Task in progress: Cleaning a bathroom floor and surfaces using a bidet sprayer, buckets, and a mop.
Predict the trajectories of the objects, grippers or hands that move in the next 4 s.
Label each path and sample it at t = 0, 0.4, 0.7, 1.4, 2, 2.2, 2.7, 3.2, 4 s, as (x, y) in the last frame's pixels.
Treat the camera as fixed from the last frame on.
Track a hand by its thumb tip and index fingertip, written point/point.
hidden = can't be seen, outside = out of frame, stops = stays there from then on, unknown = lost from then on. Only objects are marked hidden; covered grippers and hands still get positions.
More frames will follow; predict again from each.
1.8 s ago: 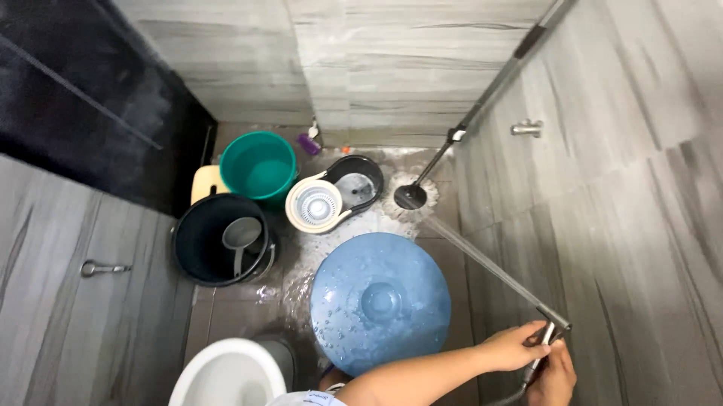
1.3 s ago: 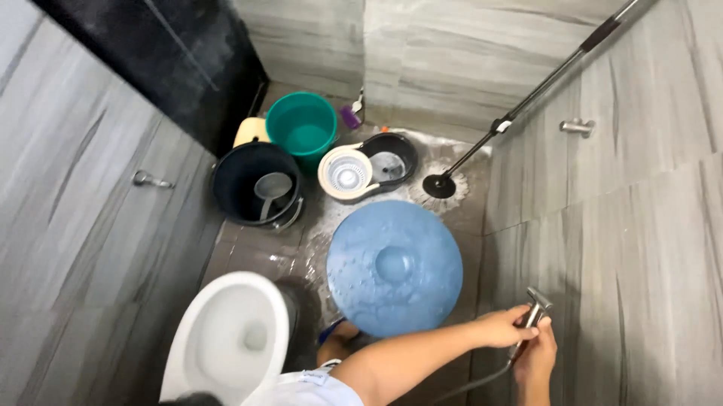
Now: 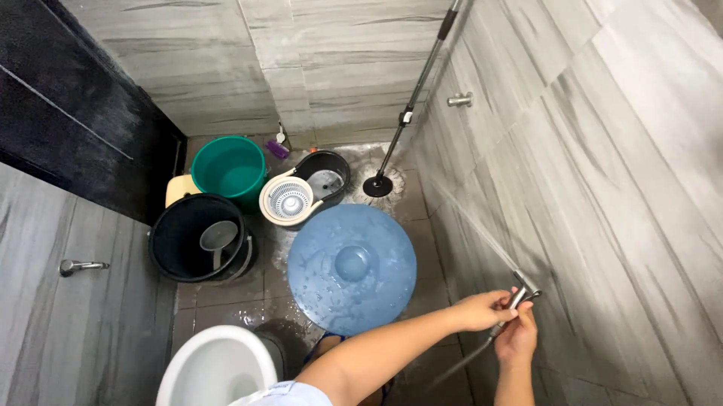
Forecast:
chrome bidet sprayer: (517, 299) (479, 271) (462, 261) (497, 315) outside outside outside outside outside
left hand: (516, 314)/(510, 306) (484, 286)/(479, 269) (468, 270)/(460, 260) (502, 327)/(497, 316) outside outside outside outside (390, 396)/(384, 396)
right hand: (531, 302)/(515, 290) (489, 269)/(479, 263) (471, 260)/(463, 256) (504, 317)/(496, 308) outside outside outside outside outside

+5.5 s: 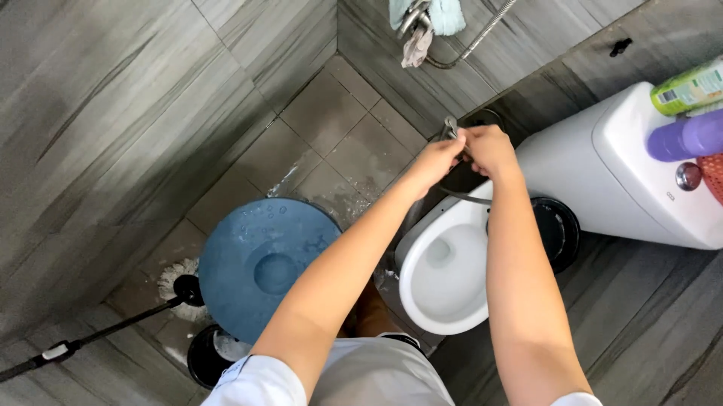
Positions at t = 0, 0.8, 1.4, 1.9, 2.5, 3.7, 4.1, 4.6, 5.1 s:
chrome bidet sprayer: (454, 133) (484, 119) (610, 34) (600, 27) (615, 23) hidden hidden hidden hidden
left hand: (464, 136)/(468, 155) (478, 137)/(481, 126) (591, 61)/(599, 28) (579, 64)/(599, 32) (582, 66)/(584, 41) (328, 190)/(323, 183) (223, 289)/(199, 294) (222, 294)/(227, 303) (221, 291)/(227, 300)
right hand: (459, 131)/(457, 142) (488, 122)/(473, 129) (609, 36)/(626, 20) (600, 34)/(619, 17) (612, 28)/(630, 12) (360, 182)/(362, 180) (283, 207)/(302, 180) (280, 184)/(304, 176) (274, 180)/(299, 181)

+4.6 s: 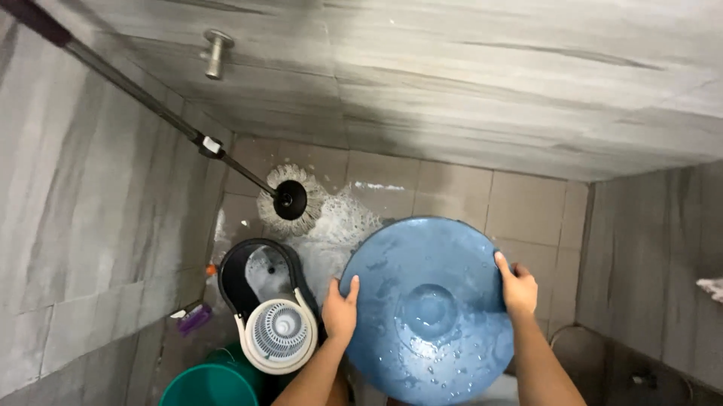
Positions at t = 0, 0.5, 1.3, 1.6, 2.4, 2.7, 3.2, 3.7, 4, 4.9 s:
blue lidded water drum: (428, 310) (435, 304) (446, 319) (459, 334) (461, 344) (448, 319) (461, 327) (439, 317) (409, 317) (478, 325)
left hand: (355, 278)/(340, 282) (357, 275)/(343, 281) (391, 231)/(373, 223) (378, 248)/(366, 233) (345, 296)/(339, 292) (336, 257)/(328, 258) (346, 292)/(344, 303) (343, 242)/(338, 239) (329, 233)/(323, 236) (384, 346)/(388, 338)
right hand: (496, 258)/(508, 270) (502, 253)/(505, 271) (500, 314)/(516, 317) (492, 343)/(497, 342) (481, 368)/(482, 368) (453, 353)/(466, 349) (499, 334)/(507, 324) (453, 342)/(467, 337) (419, 355)/(439, 352) (537, 284)/(538, 277)

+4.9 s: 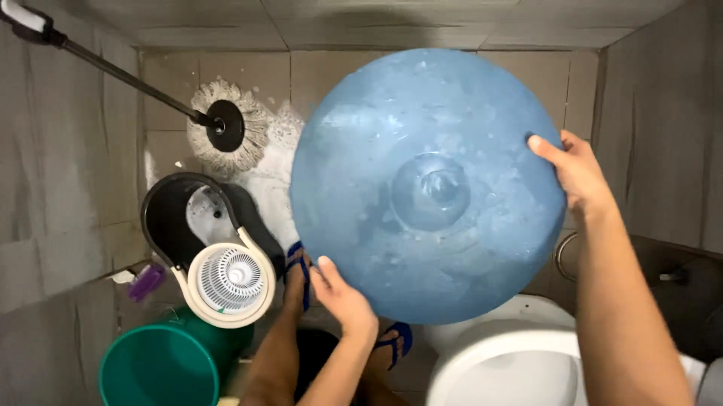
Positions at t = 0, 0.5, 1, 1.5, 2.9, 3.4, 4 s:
blue lidded water drum: (428, 187) (430, 200) (436, 191) (455, 188) (511, 217) (353, 62) (353, 62)
left hand: (320, 260)/(331, 251) (295, 212)/(294, 218) (314, 99)/(290, 111) (324, 105)/(311, 119) (307, 172)/(296, 176) (129, 171)/(140, 186) (200, 264)/(208, 272)
right hand: (529, 139)/(531, 137) (508, 245)/(530, 248) (465, 293)/(468, 291) (489, 281)/(490, 285) (406, 197)/(423, 183) (76, 120)/(86, 115) (164, 140)/(170, 139)

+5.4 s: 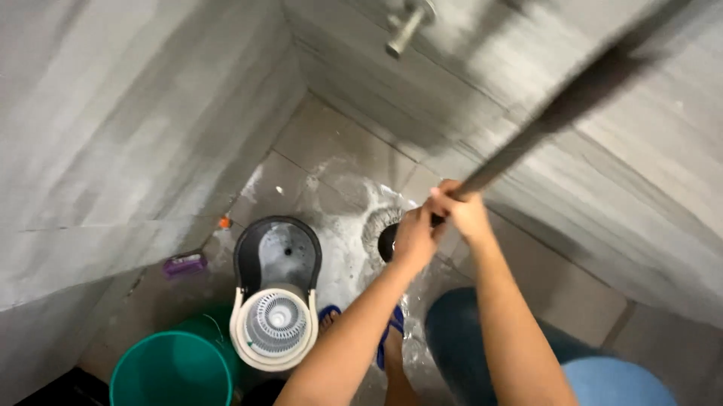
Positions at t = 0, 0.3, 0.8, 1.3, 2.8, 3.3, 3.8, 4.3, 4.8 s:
long-handled spin mop: (446, 209) (440, 209) (434, 200) (420, 216) (457, 208) (457, 208) (457, 208) (457, 208) (428, 181)
black and cream spin mop bucket: (276, 293) (276, 293) (276, 293) (276, 293) (298, 249) (341, 189) (389, 175) (383, 153) (374, 152)
left hand: (446, 226)/(434, 196) (436, 227)/(423, 204) (424, 213)/(397, 176) (399, 219)/(377, 185) (274, 322)/(260, 319) (261, 213)/(249, 198) (334, 146)/(318, 126) (330, 130)/(314, 98) (445, 184)/(444, 167)
right hand: (431, 192)/(436, 201) (421, 199)/(438, 194) (412, 178)/(460, 155) (405, 214)/(426, 205) (335, 202)/(339, 190) (414, 187)/(422, 180) (444, 220)/(448, 219) (427, 196)/(432, 201) (396, 209)/(395, 205)

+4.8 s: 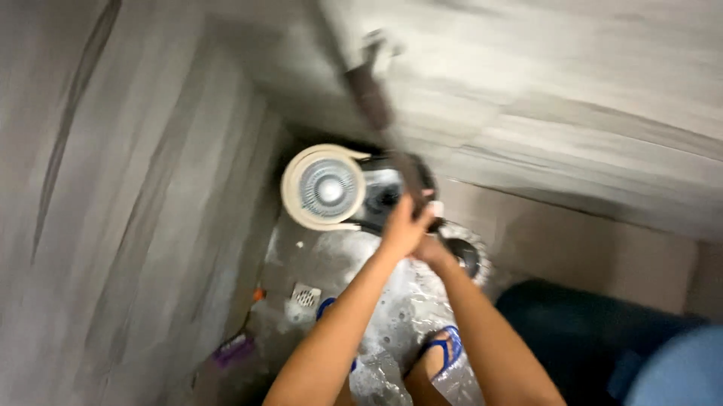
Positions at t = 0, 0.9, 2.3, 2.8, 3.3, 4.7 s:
long-handled spin mop: (418, 205) (632, 365) outside outside outside outside
left hand: (432, 210)/(426, 192) (606, 369)/(602, 352) outside outside outside outside
right hand: (398, 242)/(397, 236) (722, 390)/(690, 404) outside outside outside outside

